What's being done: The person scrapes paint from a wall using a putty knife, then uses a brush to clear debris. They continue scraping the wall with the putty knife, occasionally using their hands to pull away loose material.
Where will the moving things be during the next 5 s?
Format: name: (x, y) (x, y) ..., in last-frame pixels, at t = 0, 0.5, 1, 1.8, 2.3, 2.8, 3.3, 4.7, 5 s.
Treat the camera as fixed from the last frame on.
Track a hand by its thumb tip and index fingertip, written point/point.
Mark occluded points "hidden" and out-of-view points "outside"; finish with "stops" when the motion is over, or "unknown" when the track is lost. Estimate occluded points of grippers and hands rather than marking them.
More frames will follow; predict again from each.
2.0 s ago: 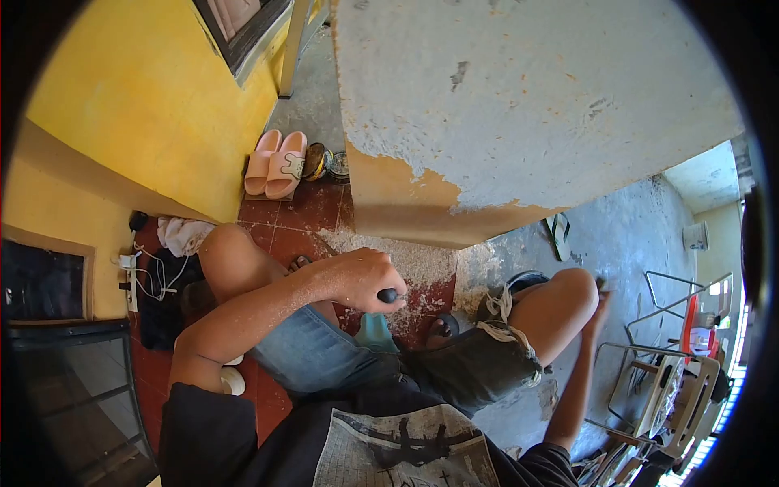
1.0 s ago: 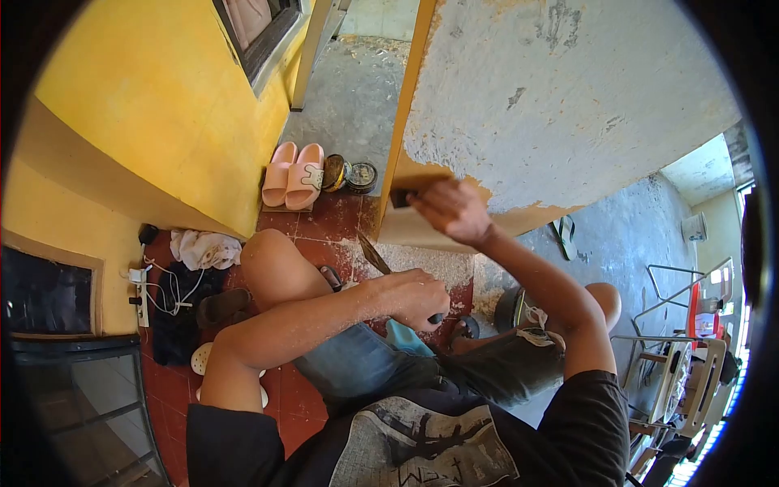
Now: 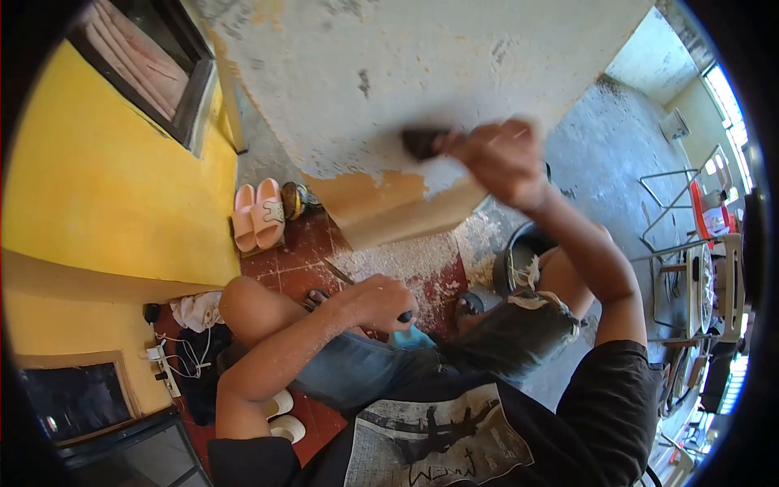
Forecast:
metal putty knife with black and green handle: (347, 280) (354, 266) (400, 285) (398, 313) (395, 307) (405, 301) (401, 288) (381, 225) (382, 228)
dark brush: (431, 142) (635, 268) (553, 328) (520, 301) (527, 301) hidden hidden hidden hidden
left hand: (413, 322)/(402, 317) (413, 304)/(396, 301) (415, 295)/(402, 291) (419, 323)/(397, 313) (414, 319)/(396, 311) (430, 311)/(416, 306) (472, 337)/(453, 327) (384, 216)/(394, 211) (380, 217)/(392, 211)
right hand: (459, 152)/(452, 146) (637, 261)/(647, 254) (567, 309)/(559, 314) (526, 292)/(520, 300) (544, 298)/(539, 310) (696, 337)/(678, 307) (438, 276)/(427, 311) (397, 253)/(402, 256) (397, 253)/(402, 253)

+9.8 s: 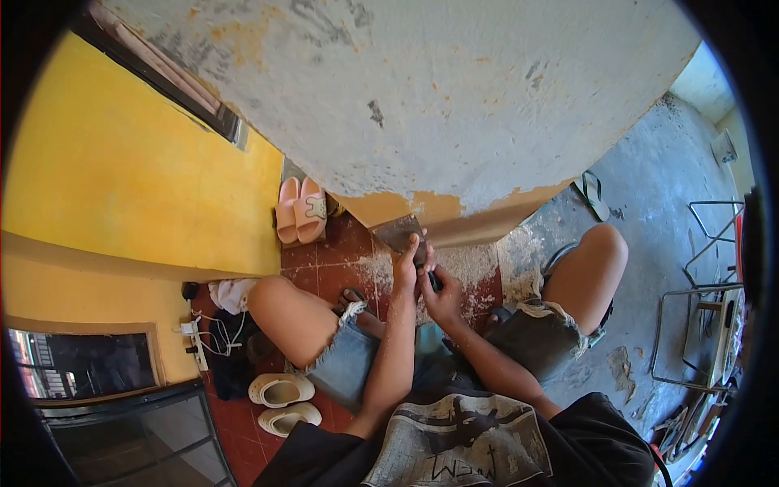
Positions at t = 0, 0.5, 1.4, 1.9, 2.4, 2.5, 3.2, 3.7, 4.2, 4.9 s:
metal putty knife with black and green handle: (411, 245) (412, 242) (405, 237) (405, 237) (405, 237) (404, 238) (405, 246) (382, 261) (386, 268) (398, 246)
right hand: (420, 272)/(423, 273) (421, 271)/(424, 272) (417, 270)/(420, 273) (416, 270)/(420, 270) (417, 272)/(420, 271) (417, 272)/(420, 273) (418, 281)/(423, 280) (417, 278)/(418, 273) (401, 297)/(405, 294) (409, 284)/(415, 270)

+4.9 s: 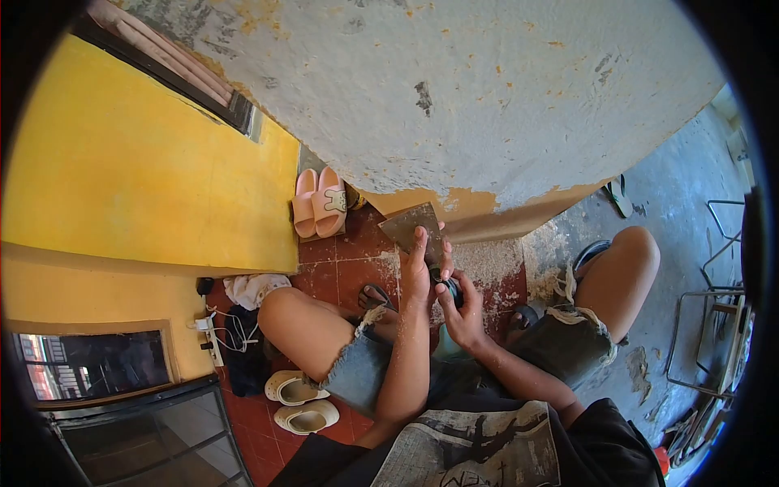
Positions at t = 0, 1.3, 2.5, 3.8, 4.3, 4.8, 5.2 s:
right hand: (439, 288)/(445, 272) (445, 277)/(446, 264) stops

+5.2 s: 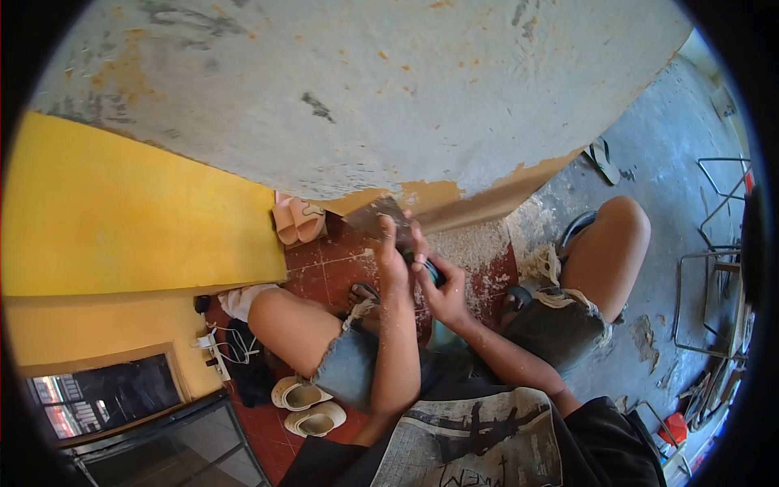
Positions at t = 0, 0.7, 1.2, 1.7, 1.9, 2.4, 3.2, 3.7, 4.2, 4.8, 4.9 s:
metal putty knife with black and green handle: (394, 231) (393, 232) (389, 232) (387, 229) (399, 236) (387, 247) (396, 255) (408, 229) (400, 226) (400, 227) (406, 231)
left hand: (380, 219)/(404, 214) (379, 224)/(405, 218) (375, 221)/(403, 214) (369, 222)/(399, 211) (382, 230)/(408, 225) (394, 246)/(399, 248) (379, 243)/(392, 230) (383, 219)/(399, 203) (375, 223)/(392, 206) (369, 222)/(388, 206) (373, 222)/(395, 210)
right hand: (418, 268)/(418, 253) (417, 266)/(418, 254) (417, 272)/(418, 256) (416, 267)/(418, 251) (420, 274)/(424, 260) (415, 280)/(421, 266) (419, 296)/(423, 284) (439, 272)/(442, 244) (438, 270)/(437, 242) stops

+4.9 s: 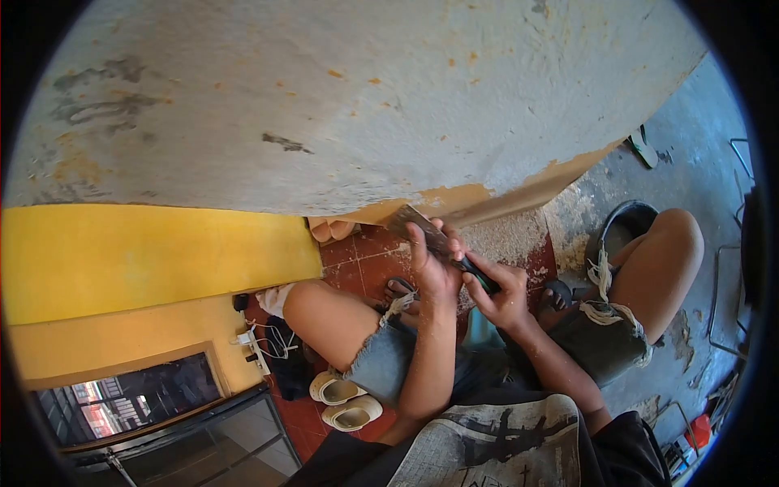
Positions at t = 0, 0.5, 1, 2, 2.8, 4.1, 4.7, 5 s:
metal putty knife with black and green handle: (433, 239) (400, 279) (413, 248) (423, 241) (427, 237) (463, 237) (458, 245) (465, 243)
left hand: (397, 231)/(420, 216) (361, 296)/(376, 226) (404, 238)/(409, 225) (409, 231)/(419, 214) (415, 230)/(426, 225) (436, 227)/(444, 211) (427, 230)/(441, 229) (436, 229)/(453, 227)
right hand: (467, 277)/(467, 249) (443, 300)/(442, 278) (443, 287)/(446, 263) (450, 275)/(454, 264) (455, 274)/(460, 268) (500, 275)/(497, 248) (492, 284)/(487, 256) (502, 284)/(500, 257)

